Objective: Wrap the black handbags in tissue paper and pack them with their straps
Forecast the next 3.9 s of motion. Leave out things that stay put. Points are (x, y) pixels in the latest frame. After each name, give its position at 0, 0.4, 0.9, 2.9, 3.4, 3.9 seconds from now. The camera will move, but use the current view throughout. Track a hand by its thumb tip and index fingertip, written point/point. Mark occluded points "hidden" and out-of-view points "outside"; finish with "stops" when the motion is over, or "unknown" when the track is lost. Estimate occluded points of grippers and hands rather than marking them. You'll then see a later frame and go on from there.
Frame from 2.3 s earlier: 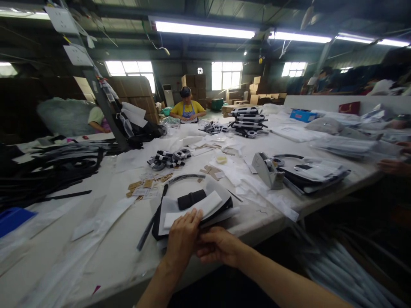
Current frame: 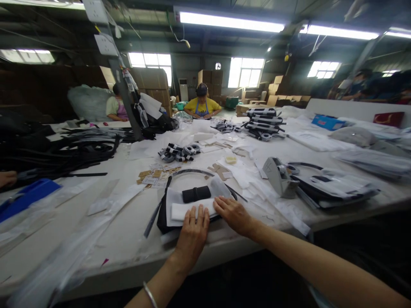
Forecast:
black handbag with white padding and strap: (195, 202) (196, 201) (193, 198) hidden (180, 184) (179, 182)
white tissue strip: hidden hidden hidden (261, 188) (253, 198) (230, 211)
left hand: (203, 221)/(207, 209) (200, 217)/(205, 206) (196, 207)/(202, 197) unknown
right hand: (219, 207)/(213, 204) (218, 214)/(208, 205) (211, 202)/(203, 196) (253, 175)/(254, 178) (232, 180)/(234, 183) (216, 200)/(218, 188)

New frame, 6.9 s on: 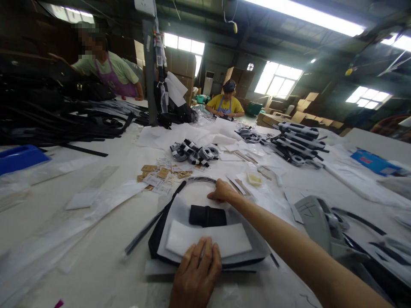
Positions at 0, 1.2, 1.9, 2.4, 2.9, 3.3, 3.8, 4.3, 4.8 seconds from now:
black handbag with white padding and strap: (207, 231) (209, 233) (208, 237) (210, 239) (209, 237) (208, 236) (208, 238) (209, 238) (205, 237)
white tissue strip: (220, 198) (224, 203) (231, 242) (230, 246) (230, 244) (230, 247) outside (229, 247) (229, 254)
left hand: (213, 263)/(220, 248) (213, 264)/(226, 247) (214, 281)/(231, 254) (224, 270)/(229, 258) (221, 268)/(228, 259) (224, 269)/(229, 260) (224, 269)/(229, 262) (221, 271)/(228, 262) (228, 273)/(225, 264)
right hand: (209, 198)/(216, 188) (220, 211)/(222, 207) (240, 270)/(230, 262) outside outside (246, 298)/(230, 297) outside (237, 297)/(232, 306) (230, 249)/(234, 251)

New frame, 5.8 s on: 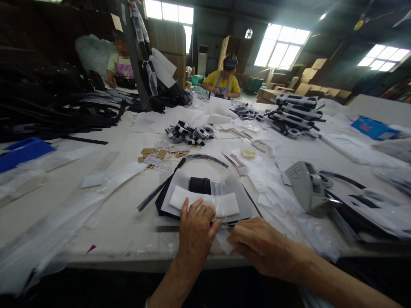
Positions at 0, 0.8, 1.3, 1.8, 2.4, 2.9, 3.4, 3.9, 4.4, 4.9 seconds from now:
white tissue strip: (221, 208) (221, 201) (223, 202) (220, 211) (219, 209) (221, 216) (220, 213) (220, 210) (219, 205) (220, 202)
left hand: (218, 218)/(217, 212) (215, 210)/(217, 213) (208, 213)/(215, 213) (210, 215)/(216, 210) (212, 217)/(217, 213) (215, 222)/(218, 217) (215, 222)/(218, 217) (215, 221)/(218, 217) (218, 225)/(218, 219) (214, 213)/(216, 215)
right hand: (236, 244)/(236, 253) (218, 195)/(221, 198) (220, 193)/(221, 197) (227, 229)/(215, 216) (223, 227)/(219, 232) (244, 270)/(229, 265) (228, 240)/(223, 245) (228, 239)/(221, 239) (220, 206)/(226, 212) (218, 200)/(223, 202)

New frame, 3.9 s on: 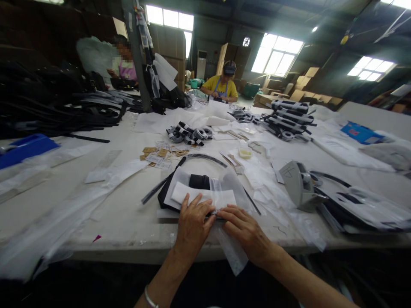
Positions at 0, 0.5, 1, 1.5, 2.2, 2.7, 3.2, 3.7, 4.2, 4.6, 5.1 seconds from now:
white tissue strip: (218, 203) (217, 199) (218, 197) (217, 197) (219, 195) (217, 192) (215, 194) (214, 193) (216, 197) (215, 189) (221, 190)
piece of clear tape: hidden hidden hidden hidden hidden (320, 189) (323, 221) (216, 197) (214, 189) hidden hidden
left hand: (213, 213)/(216, 209) (216, 216)/(216, 211) (213, 206)/(215, 208) (218, 213)/(221, 202) (213, 212)/(219, 202) (213, 210)/(217, 201) (216, 214)/(218, 202) (218, 215)/(219, 201) (218, 212)/(218, 201) (218, 213)/(218, 200) (189, 210)/(198, 200)
right hand: (225, 227)/(219, 228) (218, 200)/(224, 205) (216, 195)/(221, 197) (215, 196)/(220, 194) (321, 186)/(320, 194) (323, 183)/(327, 189) (327, 215)/(336, 214) (220, 202)/(221, 198) (212, 185)/(211, 175) (216, 215)/(210, 197) (233, 204)/(222, 196)

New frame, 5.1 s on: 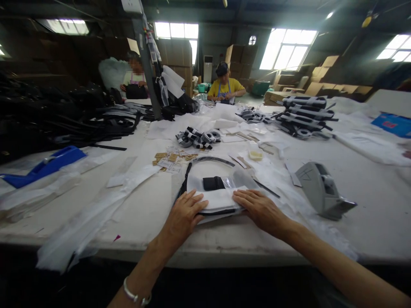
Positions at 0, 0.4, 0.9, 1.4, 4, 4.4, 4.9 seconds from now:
black handbag with white padding and strap: (215, 194) (215, 193) (216, 193) (217, 193) (210, 179) (211, 172) (208, 170)
white tissue strip: (230, 192) (231, 189) (230, 188) (232, 189) (217, 175) (218, 171) (213, 167)
white tissue strip: hidden hidden hidden hidden (319, 222) (251, 208) (244, 229)
left hand: (198, 212)/(207, 202) (200, 216)/(207, 204) (194, 213)/(204, 205) (197, 218)/(205, 206) (186, 195)/(184, 179) (184, 192)/(183, 179) (184, 190)/(181, 178)
right hand: (243, 208)/(232, 199) (214, 212)/(206, 202) (212, 214)/(206, 203) (210, 217)/(206, 202) (304, 198)/(302, 200) (247, 221)/(244, 222) (223, 200)/(222, 197)

